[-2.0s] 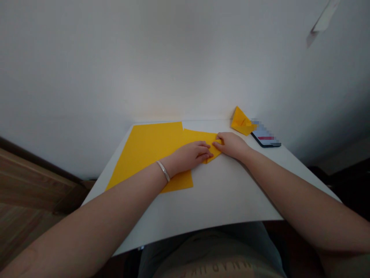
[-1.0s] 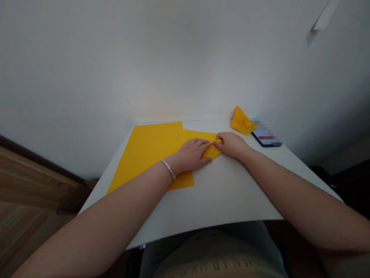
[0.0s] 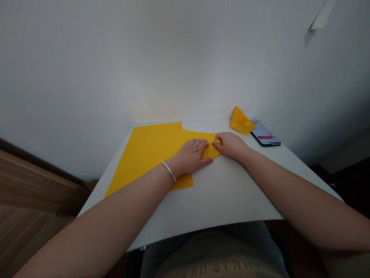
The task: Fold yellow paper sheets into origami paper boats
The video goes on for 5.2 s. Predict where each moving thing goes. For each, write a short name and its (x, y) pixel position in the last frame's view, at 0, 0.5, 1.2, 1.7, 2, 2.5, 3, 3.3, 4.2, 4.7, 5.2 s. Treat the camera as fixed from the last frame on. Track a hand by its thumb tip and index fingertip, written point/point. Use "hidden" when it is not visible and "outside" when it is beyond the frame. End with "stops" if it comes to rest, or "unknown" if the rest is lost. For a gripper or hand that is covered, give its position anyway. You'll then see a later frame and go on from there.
right hand: (213, 143)/(216, 142) (213, 148)/(214, 142) (216, 154)/(219, 142) (224, 150)/(223, 138) (232, 148)/(227, 139) (234, 146)/(229, 141) (230, 143)/(231, 145) (230, 145)/(232, 149) (225, 149)/(230, 150) (205, 148)/(204, 139) (201, 155)/(205, 134)

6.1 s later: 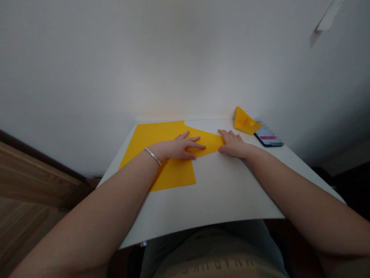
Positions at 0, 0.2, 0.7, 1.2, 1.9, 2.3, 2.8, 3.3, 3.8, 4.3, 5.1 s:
partly folded yellow paper sheet: (203, 142) (204, 142) (203, 144) (202, 144) (201, 135) (204, 108) (204, 122) (206, 149) (208, 146) (206, 146) (206, 150)
left hand: (194, 158)/(204, 148) (193, 158)/(202, 148) (190, 160)/(200, 148) (185, 152)/(200, 146) (203, 148)/(198, 149) (188, 123)/(188, 131) (190, 127)/(185, 116) (186, 132)/(188, 124) (200, 150)/(199, 139) (198, 150)/(196, 138) (207, 169)/(205, 144)
right hand: (220, 150)/(218, 131) (223, 148)/(220, 132) (230, 144)/(223, 134) (216, 155)/(208, 148) (216, 142)/(213, 141) (217, 134)/(222, 118) (222, 126)/(218, 125) (222, 141)/(223, 138) (224, 136)/(220, 129) unknown

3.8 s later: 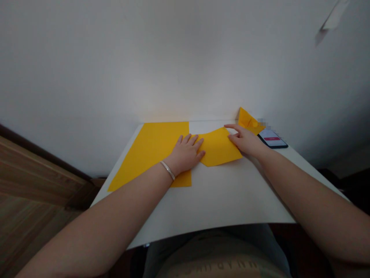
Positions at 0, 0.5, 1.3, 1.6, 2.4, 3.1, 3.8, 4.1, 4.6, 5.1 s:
left hand: (204, 151)/(202, 140) (202, 151)/(200, 139) (211, 171)/(208, 145) (212, 172)/(207, 143) (213, 166)/(207, 143) (213, 167)/(209, 144) (214, 166)/(210, 144) (216, 167)/(211, 144) (216, 158)/(206, 141) (214, 157)/(206, 140)

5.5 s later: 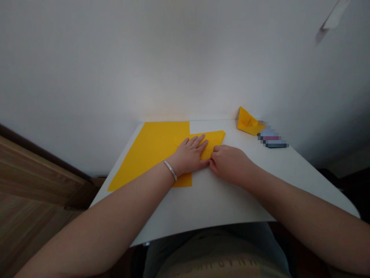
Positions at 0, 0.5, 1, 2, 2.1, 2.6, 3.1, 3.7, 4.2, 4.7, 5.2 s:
right hand: (211, 159)/(213, 161) (213, 159)/(215, 162) (214, 159)/(217, 161) (216, 153)/(218, 155) (213, 156)/(214, 157) (219, 150)/(222, 153) (221, 146)/(225, 149) (216, 149)/(223, 149) (211, 163)/(213, 166) (211, 162)/(215, 166) (224, 145)/(223, 145)

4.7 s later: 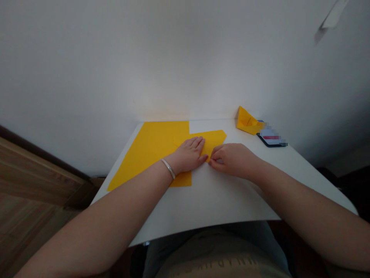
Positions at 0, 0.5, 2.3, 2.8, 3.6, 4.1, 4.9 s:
left hand: (207, 155)/(204, 141) (206, 157)/(203, 142) (213, 164)/(210, 147) (210, 161)/(212, 148) (214, 163)/(214, 149) (211, 160)/(212, 151) (210, 156)/(204, 154)
right hand: (212, 160)/(215, 165) (224, 143)/(224, 143) (217, 158)/(213, 151) (222, 159)/(210, 152) (219, 157)/(212, 152) (221, 160)/(210, 153) (216, 156)/(212, 152)

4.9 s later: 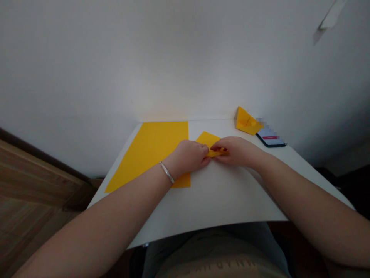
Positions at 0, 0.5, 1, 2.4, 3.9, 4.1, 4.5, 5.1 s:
partly folded yellow paper sheet: (209, 148) (209, 148) (209, 150) (207, 153) (201, 154) (201, 155) (202, 155) (207, 154)
left hand: (210, 157)/(204, 154) (206, 157)/(203, 156) (206, 155)/(201, 156) (196, 155)/(192, 157) (189, 157)/(190, 150) (183, 159)/(185, 155) (178, 160)/(181, 153) (206, 154)/(208, 134)
right hand: (216, 156)/(211, 152) (218, 157)/(214, 159) (216, 162)/(212, 157) (239, 155)/(237, 157) (207, 154)/(208, 151) (208, 154)/(209, 152) (209, 154)/(210, 152) (207, 152)/(201, 145)

